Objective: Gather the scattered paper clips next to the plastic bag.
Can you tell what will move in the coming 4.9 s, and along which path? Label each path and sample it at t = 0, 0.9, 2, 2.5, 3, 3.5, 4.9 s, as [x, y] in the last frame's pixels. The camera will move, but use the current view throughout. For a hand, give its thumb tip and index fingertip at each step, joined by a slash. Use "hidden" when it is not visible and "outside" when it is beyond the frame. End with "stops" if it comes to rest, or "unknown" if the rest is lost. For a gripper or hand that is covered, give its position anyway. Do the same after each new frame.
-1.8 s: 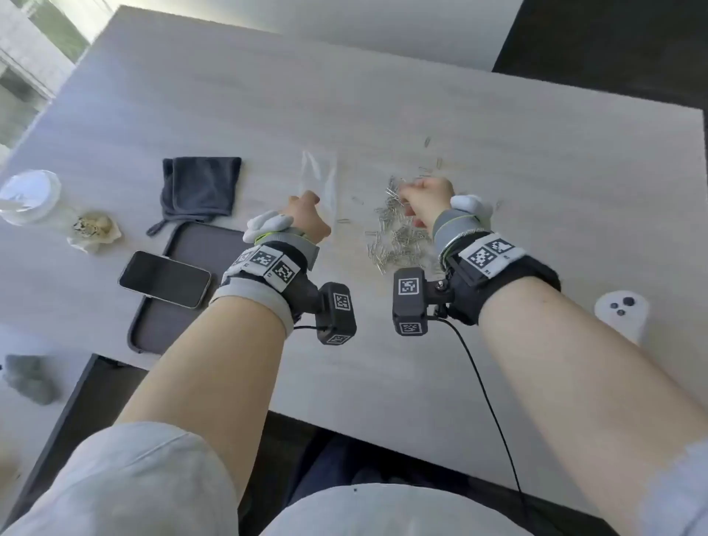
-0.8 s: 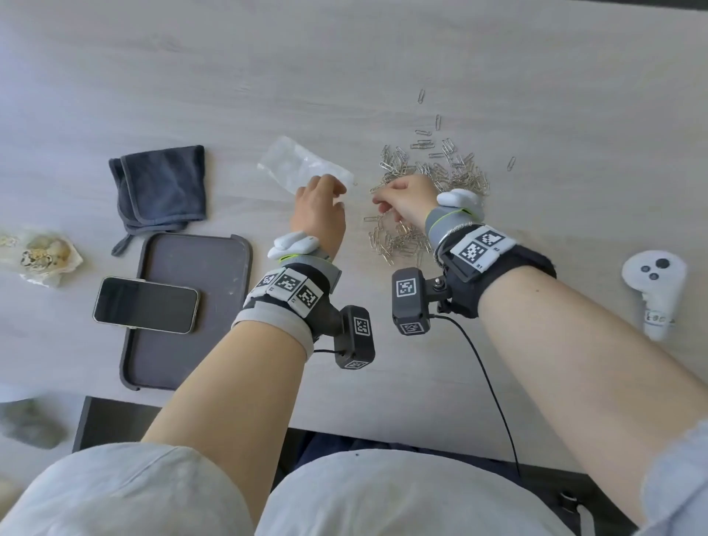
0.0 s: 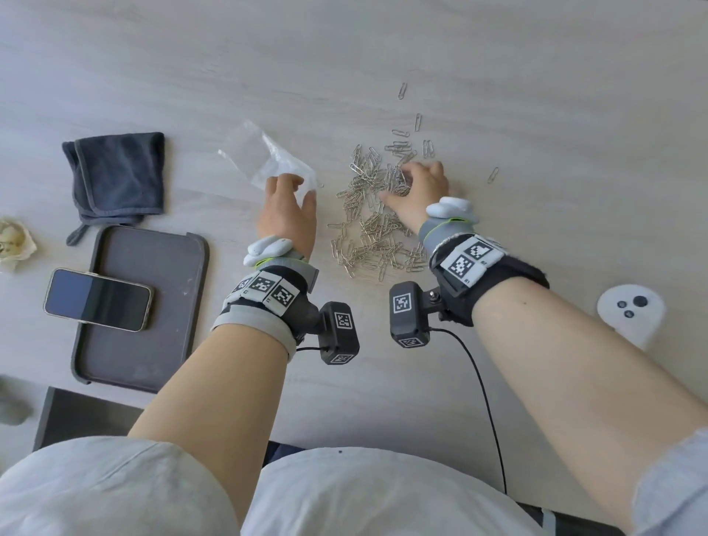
clear plastic bag: [267, 158] [278, 164] [296, 161] [295, 158] [258, 160] [259, 156] [274, 167]
pile of silver paper clips: [379, 213] [372, 216] [375, 236] [377, 228] [374, 218] [366, 215] [370, 231]
left hand: [311, 191]/[301, 182] [308, 213]/[309, 201] [353, 213]/[349, 185] [347, 200]/[343, 171] [298, 204]/[299, 158] [285, 203]/[294, 171] [325, 211]/[325, 178]
right hand: [380, 192]/[403, 169] [377, 213]/[382, 196] [338, 199]/[346, 181] [363, 171]/[358, 159] [406, 188]/[403, 171] [351, 174]/[368, 140] [355, 185]/[353, 177]

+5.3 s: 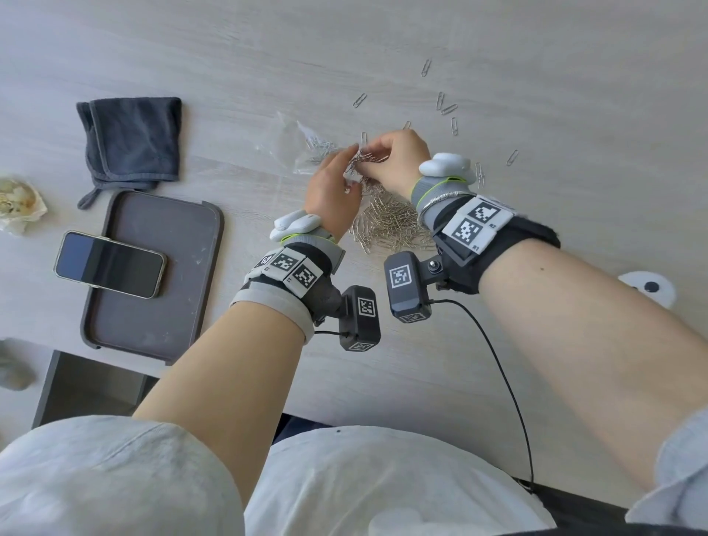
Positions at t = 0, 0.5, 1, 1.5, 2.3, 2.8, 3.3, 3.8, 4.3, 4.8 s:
clear plastic bag: [301, 147] [301, 149] [296, 150] [300, 162] [308, 164] [308, 166] [313, 172] [309, 171] [281, 169] [285, 161]
pile of silver paper clips: [384, 210] [385, 209] [390, 213] [379, 206] [384, 204] [388, 211] [385, 214] [381, 216] [373, 207] [368, 211]
left hand: [351, 185]/[355, 147] [347, 172]/[349, 141] [318, 200]/[332, 165] [336, 218]/[337, 192] [350, 214]/[355, 185] [359, 207]/[361, 174] [363, 205]/[370, 169] [358, 197]/[365, 161] [322, 179]/[326, 128] [298, 184]/[320, 162]
right hand: [356, 164]/[360, 153] [380, 152]/[358, 137] [429, 185]/[411, 173] [361, 252]/[408, 198] [393, 220]/[388, 199] [387, 202]/[382, 182] [380, 193]/[378, 164] [389, 182]/[376, 147] [398, 184]/[386, 162] [371, 193]/[368, 186]

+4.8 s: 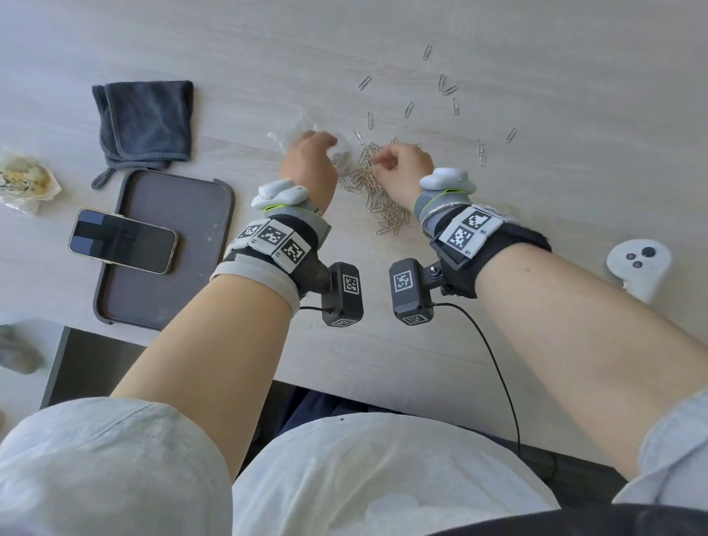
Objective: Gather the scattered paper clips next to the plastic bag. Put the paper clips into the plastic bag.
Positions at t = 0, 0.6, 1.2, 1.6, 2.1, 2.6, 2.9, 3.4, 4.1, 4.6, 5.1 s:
clear plastic bag: [297, 135] [307, 119] [306, 123] [334, 112] [319, 82] [311, 74] [316, 86] [313, 116] [311, 146] [307, 155] [303, 158]
pile of silver paper clips: [374, 188] [378, 188] [385, 190] [385, 190] [381, 192] [378, 189] [380, 204] [382, 189] [380, 184] stops
left hand: [308, 157]/[329, 137] [320, 141]/[335, 107] [352, 145]/[362, 111] [336, 132]/[330, 92] [321, 100]/[310, 64] [307, 91]/[303, 58] [309, 102]/[309, 72] [306, 133]/[308, 102] [310, 168]/[315, 131] [319, 181]/[322, 146] [319, 180]/[321, 150]
right hand: [378, 167]/[375, 161] [366, 160]/[373, 156] [359, 124]/[368, 139] [478, 137]/[518, 121] [391, 129]/[417, 97] [373, 73]/[384, 51] [353, 138]/[345, 125] [382, 128]/[394, 101] [405, 188]/[438, 163] [421, 205]/[466, 191] [377, 230]/[427, 168]

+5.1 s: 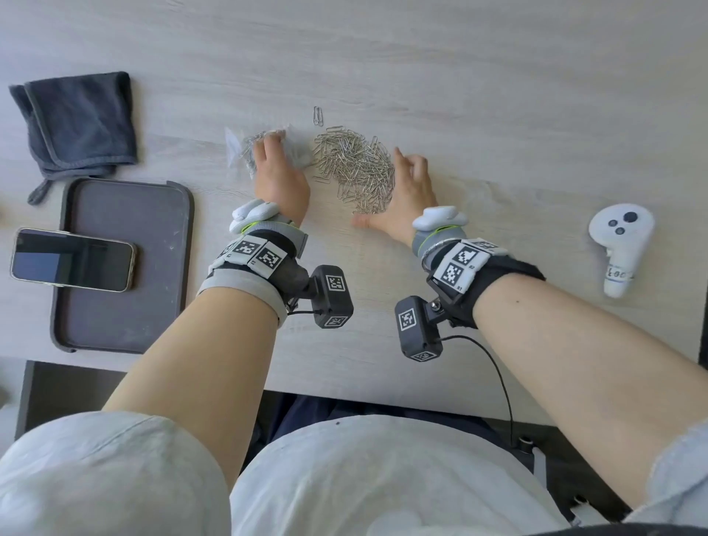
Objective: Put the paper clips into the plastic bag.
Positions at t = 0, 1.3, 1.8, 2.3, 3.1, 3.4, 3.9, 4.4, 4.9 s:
clear plastic bag: [262, 149] [268, 145] [274, 145] [273, 147] [257, 142] [266, 141] [266, 143] [276, 147] [281, 146]
pile of silver paper clips: [354, 166] [357, 161] [362, 163] [356, 164] [349, 156] [338, 151] [348, 161] [363, 171] [364, 173]
left hand: [283, 172]/[282, 138] [330, 153]/[328, 119] [346, 153]/[338, 115] [348, 149]/[337, 116] [294, 132]/[298, 101] [294, 155]/[289, 120] [304, 146]/[303, 113] [338, 142]/[335, 109] [348, 150]/[344, 118]
right hand: [351, 220]/[398, 148] [373, 150]/[365, 145] [354, 139]/[349, 129] [354, 117]/[345, 105] [346, 195]/[384, 148] [325, 192]/[362, 123] [340, 156]/[340, 141] [362, 126]/[364, 122] [342, 120]/[346, 111]

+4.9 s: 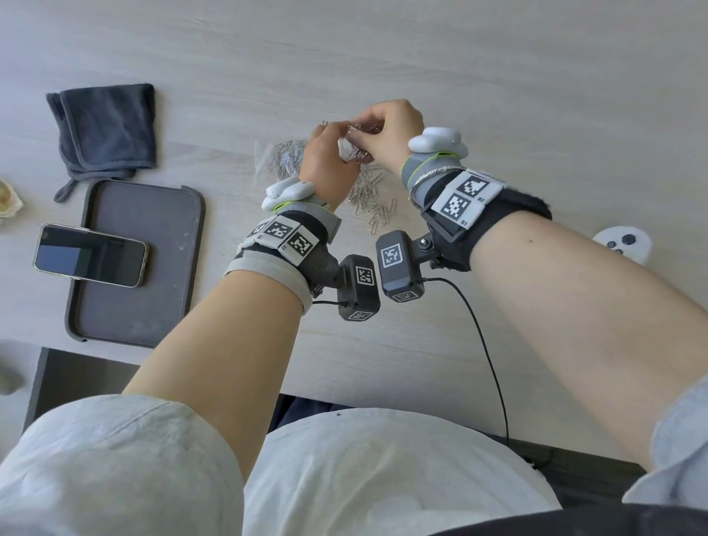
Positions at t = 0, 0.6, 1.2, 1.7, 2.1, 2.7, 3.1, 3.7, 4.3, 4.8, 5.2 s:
clear plastic bag: [289, 157] [288, 155] [284, 156] [281, 124] [287, 136] [290, 144] [304, 148] [303, 150] [298, 141] [292, 154] [292, 155]
pile of silver paper clips: [366, 186] [366, 186] [358, 182] [358, 182] [335, 170] [332, 178] [345, 180] [344, 177] [352, 188] [365, 188] [363, 188]
left hand: [351, 163]/[350, 132] [354, 151]/[343, 120] [339, 147]/[346, 129] [257, 123]/[265, 81] [277, 159]/[286, 138] [291, 166]/[294, 142] [310, 176]/[314, 154] [317, 182]/[317, 156] [306, 155]/[318, 126] [344, 151]/[346, 117] [352, 150]/[349, 117]
right hand: [346, 135]/[351, 127] [381, 118]/[365, 100] [368, 129]/[352, 92] [393, 160]/[399, 131] [342, 161]/[344, 127] [347, 180]/[330, 160] [356, 197]/[357, 160] [328, 204]/[355, 164] [347, 179]/[349, 174] [376, 155]/[372, 154] [361, 123]/[361, 120]

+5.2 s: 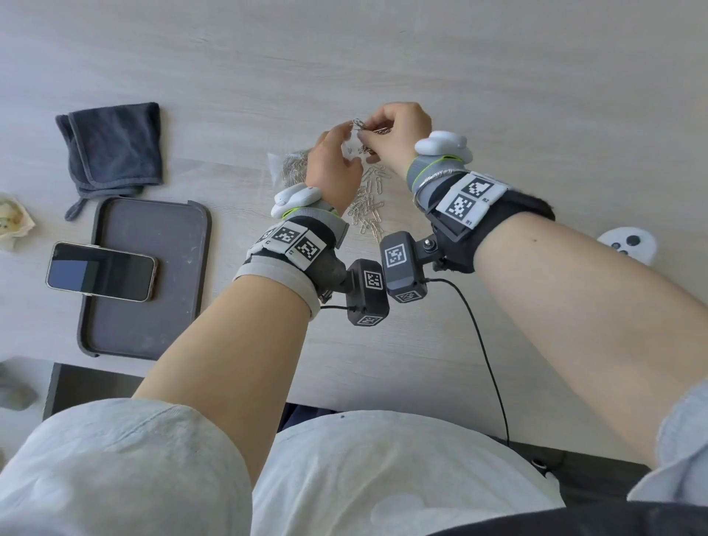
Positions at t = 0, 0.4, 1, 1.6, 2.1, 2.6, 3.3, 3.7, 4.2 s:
clear plastic bag: [295, 167] [294, 167] [307, 153] [291, 158] [269, 160] [255, 161] [267, 161] stops
pile of silver paper clips: [366, 197] [366, 199] [365, 195] [336, 194] [341, 194] [345, 195] [339, 188] [355, 204] [353, 204]
left hand: [354, 160]/[350, 128] [353, 161]/[349, 130] [320, 166]/[316, 128] [275, 182]/[283, 151] [253, 186]/[262, 156] [297, 159]/[297, 140] [310, 177]/[308, 154] [314, 173]/[314, 148] [316, 180]/[320, 149]
right hand: [362, 134]/[361, 130] [361, 129]/[357, 128] [407, 158]/[403, 141] [344, 206]/[346, 171] [357, 202]/[365, 166] [343, 227]/[366, 173] [327, 201]/[336, 180] [351, 191]/[346, 188] [343, 159]/[340, 156]

